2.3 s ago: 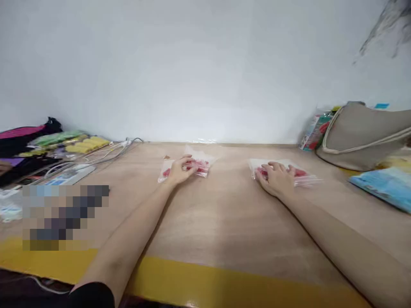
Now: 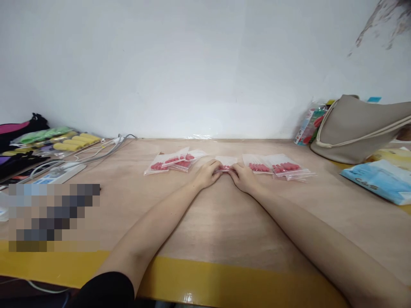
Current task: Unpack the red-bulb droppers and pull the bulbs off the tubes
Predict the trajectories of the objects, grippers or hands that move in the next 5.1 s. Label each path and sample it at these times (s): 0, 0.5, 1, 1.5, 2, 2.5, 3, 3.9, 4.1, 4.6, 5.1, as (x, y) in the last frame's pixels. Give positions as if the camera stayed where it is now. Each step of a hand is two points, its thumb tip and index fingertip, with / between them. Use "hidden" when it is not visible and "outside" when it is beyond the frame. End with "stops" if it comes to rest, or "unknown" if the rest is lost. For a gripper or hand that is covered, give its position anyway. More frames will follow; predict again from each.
clear zip bag for droppers: (226, 165) (226, 164) (226, 163) (226, 164) (224, 167) (225, 174) (223, 175) stops
left hand: (223, 172)/(224, 168) (224, 171)/(224, 172) (222, 166)/(215, 158) (224, 169)/(219, 162) (224, 174)/(222, 164) (221, 172)/(220, 165) (223, 180)/(225, 170) (219, 178)/(222, 168) stops
right hand: (230, 170)/(229, 172) (229, 170)/(226, 170) (225, 168)/(222, 169) (228, 168)/(226, 171) (231, 167)/(229, 169) (239, 170)/(239, 170) (232, 178)/(233, 177) (227, 180)/(229, 175) stops

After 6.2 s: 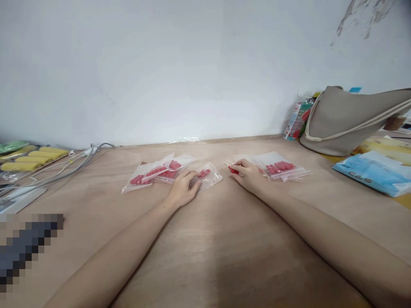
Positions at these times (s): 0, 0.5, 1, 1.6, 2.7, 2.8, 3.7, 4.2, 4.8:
clear zip bag for droppers: (207, 175) (207, 177) (208, 178) (212, 188) (213, 190) (211, 188) (198, 187) (182, 183) (178, 184)
small pile of bagged droppers: (156, 171) (156, 171) (156, 171) (156, 171) (156, 171) (156, 171) (156, 171) (150, 171) (146, 172)
bunch of red-bulb droppers: (205, 173) (205, 173) (205, 175) (212, 182) (222, 182) (225, 180) (244, 167) (241, 170) (241, 170)
left hand: (200, 180)/(202, 176) (199, 180)/(204, 177) (199, 184)/(204, 175) (204, 193)/(208, 179) (206, 190)/(210, 181) (206, 191)/(210, 180) (207, 187)/(207, 177) (191, 175)/(189, 170) (187, 173)/(186, 171)
right hand: (232, 173)/(228, 170) (234, 170)/(233, 172) (237, 170)/(237, 168) (231, 180)/(229, 181) (222, 181)/(225, 179) (224, 178)/(228, 176) (246, 170)/(242, 169) (247, 173)/(240, 173) (256, 171)/(255, 171)

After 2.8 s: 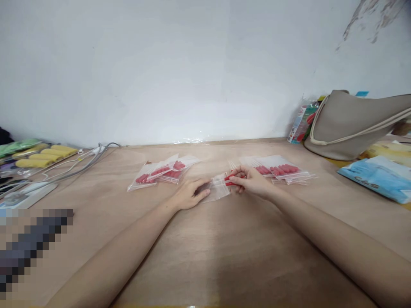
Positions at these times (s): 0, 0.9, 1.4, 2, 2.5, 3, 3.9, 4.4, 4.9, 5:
clear zip bag for droppers: (215, 188) (202, 187) (186, 183) (182, 184) stops
clear zip bag for droppers: (258, 166) (258, 166) (258, 166) (258, 167) (261, 170) (261, 166) (263, 154) (209, 195) (214, 189) (214, 188)
small pile of bagged droppers: (161, 172) (161, 172) (156, 170) stops
bunch of red-bulb droppers: (229, 181) (247, 168) (244, 172) stops
left hand: (209, 191)/(214, 181) (210, 187)/(210, 178) (195, 175)/(193, 170) (191, 173)/(190, 172) (194, 176)/(194, 172) (218, 177)/(220, 170) unknown
right hand: (228, 179)/(232, 177) (250, 172)/(245, 171) (250, 175)/(244, 174) (260, 173)/(259, 173) (270, 172)/(266, 177) unknown

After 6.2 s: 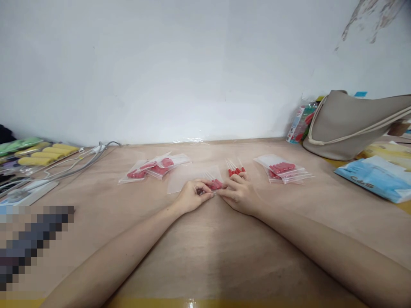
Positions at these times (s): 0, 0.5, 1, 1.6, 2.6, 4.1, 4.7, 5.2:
clear zip bag for droppers: (211, 184) (212, 184) (211, 186) (220, 196) stops
bunch of red-bulb droppers: hidden hidden hidden hidden (230, 190) (258, 161) (249, 172) (246, 170)
left hand: (213, 194)/(213, 195) (216, 192)/(219, 194) (208, 182)/(211, 185) (213, 200)/(216, 189) stops
right hand: (222, 191)/(218, 195) (221, 189)/(218, 193) (220, 195)/(218, 200) (233, 190)/(232, 191) (231, 194)/(231, 194) (259, 157)/(258, 155) (248, 175)/(244, 174) (243, 189)/(242, 185)

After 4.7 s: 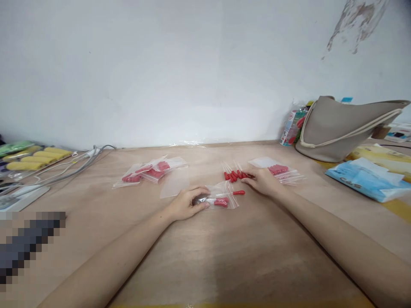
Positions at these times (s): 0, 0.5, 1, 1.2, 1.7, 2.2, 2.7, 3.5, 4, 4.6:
clear zip bag for droppers: (218, 198) (218, 197) (215, 197) (214, 197) (213, 197) (214, 197) (217, 195) (217, 194) (218, 194) (211, 212)
bunch of red-bulb droppers: (221, 202) (221, 202) (221, 201) (222, 200) (225, 191) (229, 190) (244, 175) (235, 174) (239, 174) (243, 175)
right hand: (244, 178)/(239, 176) (238, 192)/(237, 188) (226, 196)/(224, 196) (227, 208)/(223, 201) (227, 198)/(223, 192) (224, 197)/(226, 188) (243, 172)/(243, 171) (233, 175)/(230, 172) (237, 177)/(238, 177) (230, 201)/(223, 202)

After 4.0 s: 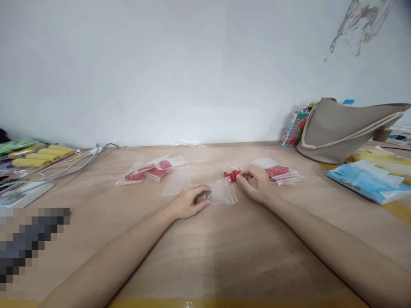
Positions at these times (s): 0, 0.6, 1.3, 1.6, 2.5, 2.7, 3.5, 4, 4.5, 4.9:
clear zip bag for droppers: (219, 193) (212, 211) (178, 179) (179, 182) (180, 185) stops
clear zip bag for droppers: (277, 170) (277, 170) (272, 170) (276, 170) (217, 206) (218, 205) (215, 209) (215, 209) (213, 209) (212, 210)
left hand: (209, 202)/(213, 191) (210, 199)/(207, 196) (180, 176)/(180, 174) (190, 183)/(188, 175) (218, 206)/(220, 191) (222, 211)/(223, 192) (223, 204)/(229, 200) (221, 203)/(223, 204) (218, 200)/(221, 203) (220, 204)/(222, 205)
right hand: (239, 177)/(239, 177) (231, 200)/(224, 202) (269, 181)/(269, 169) (277, 169)/(273, 166) (228, 217)/(224, 199) (230, 199)/(236, 203) (221, 206)/(227, 211) (222, 204)/(228, 211) (227, 202)/(224, 204) (228, 201)/(227, 209)

